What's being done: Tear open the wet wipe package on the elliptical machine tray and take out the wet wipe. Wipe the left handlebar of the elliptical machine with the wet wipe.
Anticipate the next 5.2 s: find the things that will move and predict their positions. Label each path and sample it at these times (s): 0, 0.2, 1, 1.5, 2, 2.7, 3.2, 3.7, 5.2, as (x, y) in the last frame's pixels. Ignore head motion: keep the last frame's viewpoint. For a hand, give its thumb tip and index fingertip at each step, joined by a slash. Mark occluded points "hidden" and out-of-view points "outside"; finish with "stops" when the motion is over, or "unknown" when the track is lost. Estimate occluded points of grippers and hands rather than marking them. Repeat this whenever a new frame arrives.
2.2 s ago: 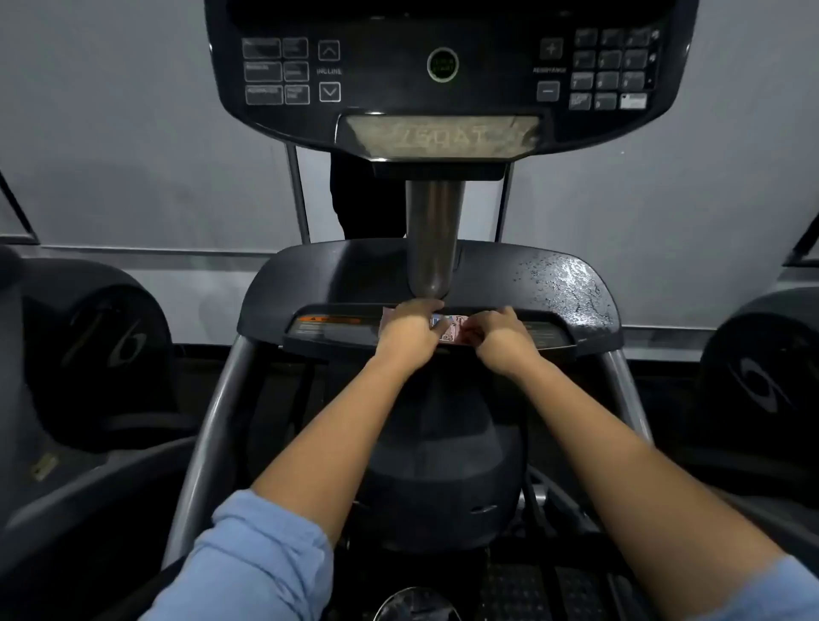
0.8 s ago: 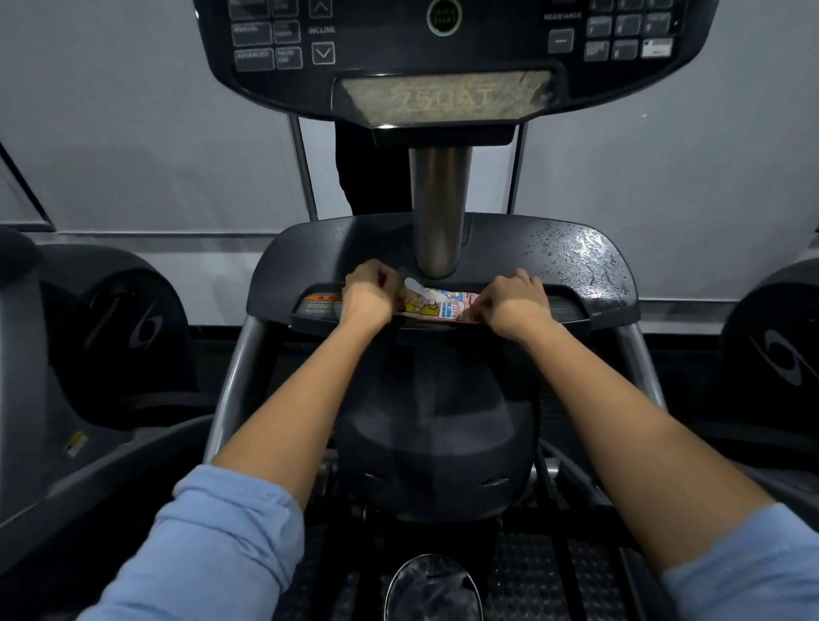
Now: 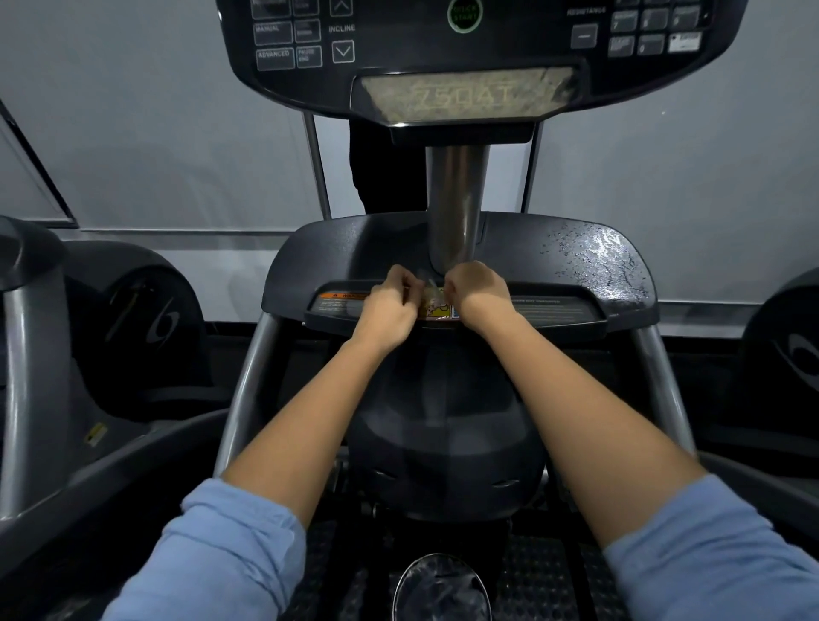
pink and yellow wet wipe packet: (438, 306) (437, 305) (458, 307) (449, 312) (449, 312) (449, 312) (449, 312) (449, 312) hidden
white wet wipe: hidden hidden (455, 267) (497, 299) hidden hidden hidden hidden hidden
left hand: (421, 283)/(417, 287) (439, 319)/(427, 292) (447, 310)/(428, 302) (489, 299)/(486, 299) unknown
right hand: (457, 280)/(455, 292) (452, 285)/(453, 291) (484, 247)/(475, 242) (529, 272)/(522, 279) unknown

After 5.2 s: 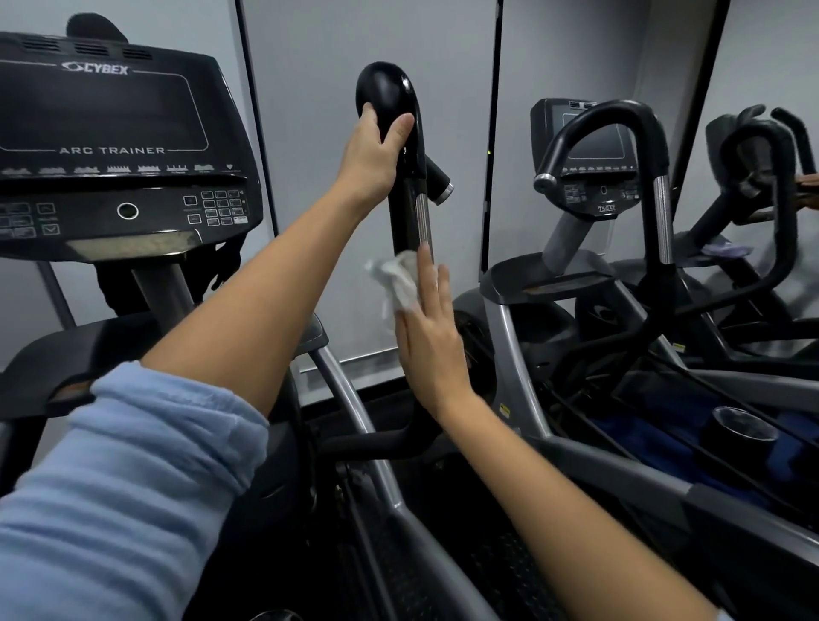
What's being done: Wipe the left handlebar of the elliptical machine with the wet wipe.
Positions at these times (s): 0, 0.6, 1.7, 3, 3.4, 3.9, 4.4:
white wet wipe: (398, 280) (418, 195) (424, 241) (438, 357) (440, 373) (441, 366) (429, 256)
left hand: (410, 115)/(395, 115) (415, 119)/(362, 82) stops
right hand: (408, 316)/(401, 258) (396, 234)/(404, 207) (400, 242)/(413, 248) (402, 375)/(425, 354) (403, 385)/(421, 368) (401, 370)/(410, 381) (385, 268)/(391, 287)

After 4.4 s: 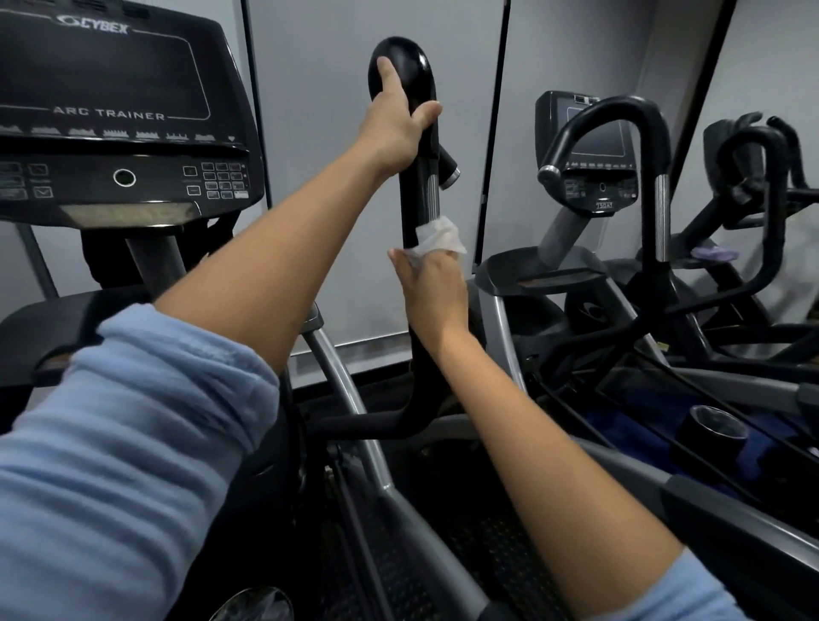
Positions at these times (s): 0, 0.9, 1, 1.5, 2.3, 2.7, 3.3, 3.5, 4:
white wet wipe: (436, 239) (434, 174) (436, 159) (428, 180) (429, 188) (390, 260) (415, 159) (426, 216) (431, 175)
left hand: (432, 102)/(376, 60) (433, 101)/(377, 59) (434, 100)/(377, 58) (432, 101)/(376, 59) (421, 220)/(405, 220) (375, 249)/(370, 248) (428, 155)/(408, 164) (433, 234)/(410, 217) (423, 195)/(373, 151)
right hand: (393, 248)/(396, 268) (390, 189)/(421, 185) (391, 163)/(413, 170) (391, 187)/(408, 186) (390, 222)/(430, 171) (387, 306)/(428, 290) (395, 318)/(425, 318) (398, 326)/(427, 320) (396, 321)/(428, 325)

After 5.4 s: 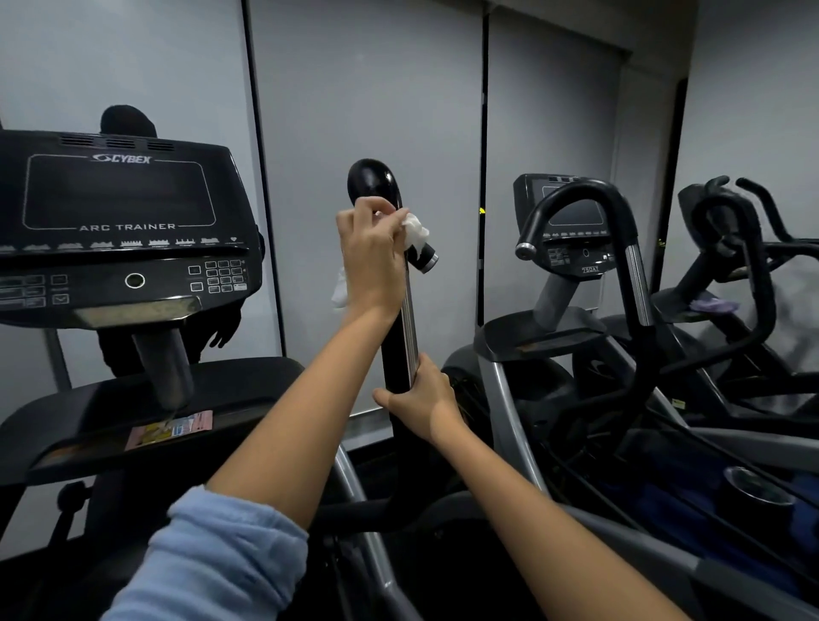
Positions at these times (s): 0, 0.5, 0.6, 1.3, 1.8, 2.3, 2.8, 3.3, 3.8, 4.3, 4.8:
white wet wipe: (409, 233) (398, 250) (395, 249) (397, 221) (419, 196) (436, 198) (371, 181) (366, 170) (360, 151) (366, 170) (378, 140)
left hand: (403, 223)/(405, 209) (389, 230)/(398, 230) (389, 230)/(399, 228) (392, 225)/(398, 226) (389, 188)/(403, 180) (410, 264)/(362, 232) (413, 262)/(393, 242) (415, 260)/(395, 247) (411, 264)/(394, 246) (417, 256)/(403, 244) (415, 259)/(401, 244)
right hand: (373, 390)/(394, 373) (378, 389)/(393, 372) (379, 390)/(394, 371) (377, 388)/(393, 373) (395, 307)/(424, 298) (450, 183)/(458, 176) (394, 201)/(373, 203) (390, 184)/(367, 168) (386, 153)/(368, 147) (388, 173)/(372, 168) (393, 144)/(378, 134)

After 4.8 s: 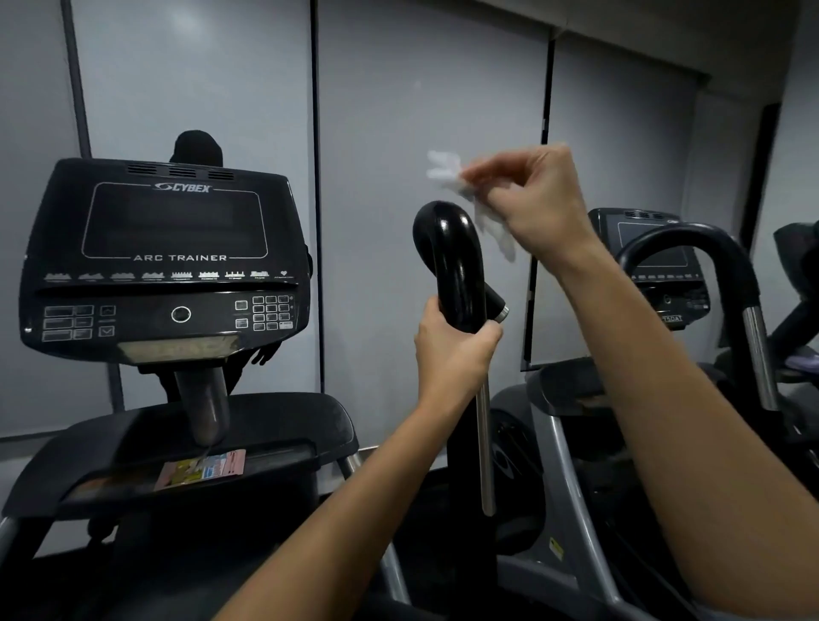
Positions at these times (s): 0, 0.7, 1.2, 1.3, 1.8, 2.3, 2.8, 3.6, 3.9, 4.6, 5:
white wet wipe: (461, 183) (469, 185) (424, 193) (446, 193) (463, 221) (480, 248) (496, 274) (488, 274) (515, 299) (490, 280) (497, 287)
right hand: (479, 188)/(462, 176) (488, 190)/(472, 173) (447, 194)/(433, 190) (473, 199)/(452, 194) (462, 251)/(461, 267) (471, 273)/(464, 270) (499, 295)/(496, 299) (484, 310)/(466, 294) (524, 311)/(510, 314) (493, 314)/(472, 302) (517, 294)/(502, 274)

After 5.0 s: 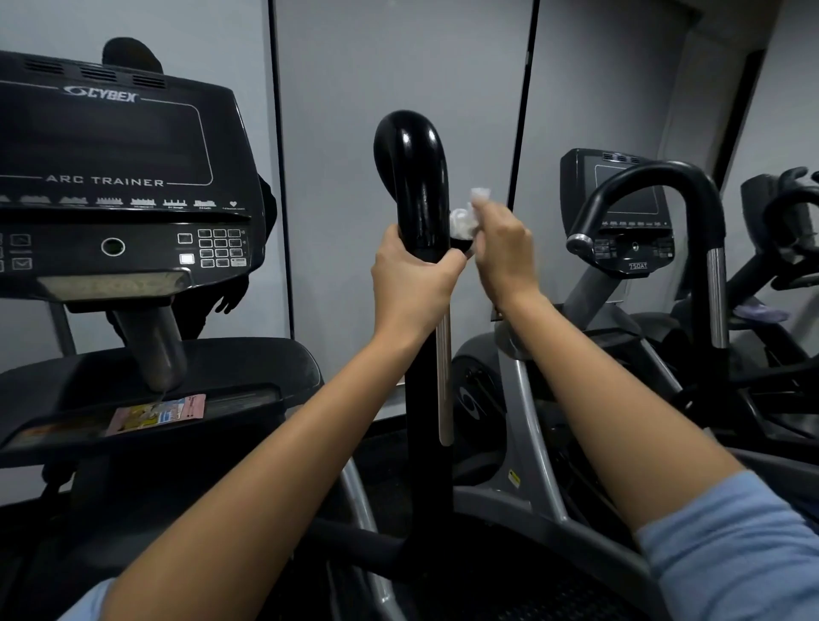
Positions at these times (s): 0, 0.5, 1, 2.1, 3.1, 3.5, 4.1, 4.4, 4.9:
white wet wipe: (466, 219) (505, 249) (385, 197) (393, 143) (369, 150) (374, 127) (375, 128) (366, 224) (413, 240)
left hand: (463, 251)/(444, 240) (424, 214)/(395, 205) (370, 177)/(379, 198) (389, 148)/(403, 131) (371, 130)/(370, 179) (374, 110)/(386, 121) (377, 121)/(391, 125) (351, 220)/(362, 212) (419, 229)/(417, 212)
right hand: (486, 226)/(472, 205) (521, 238)/(502, 236) (441, 215)/(453, 167) (389, 295)/(453, 213) (390, 293)/(427, 227) (392, 293)/(434, 227) (392, 295)/(435, 227) (394, 296)/(434, 231) (410, 253)/(426, 186)

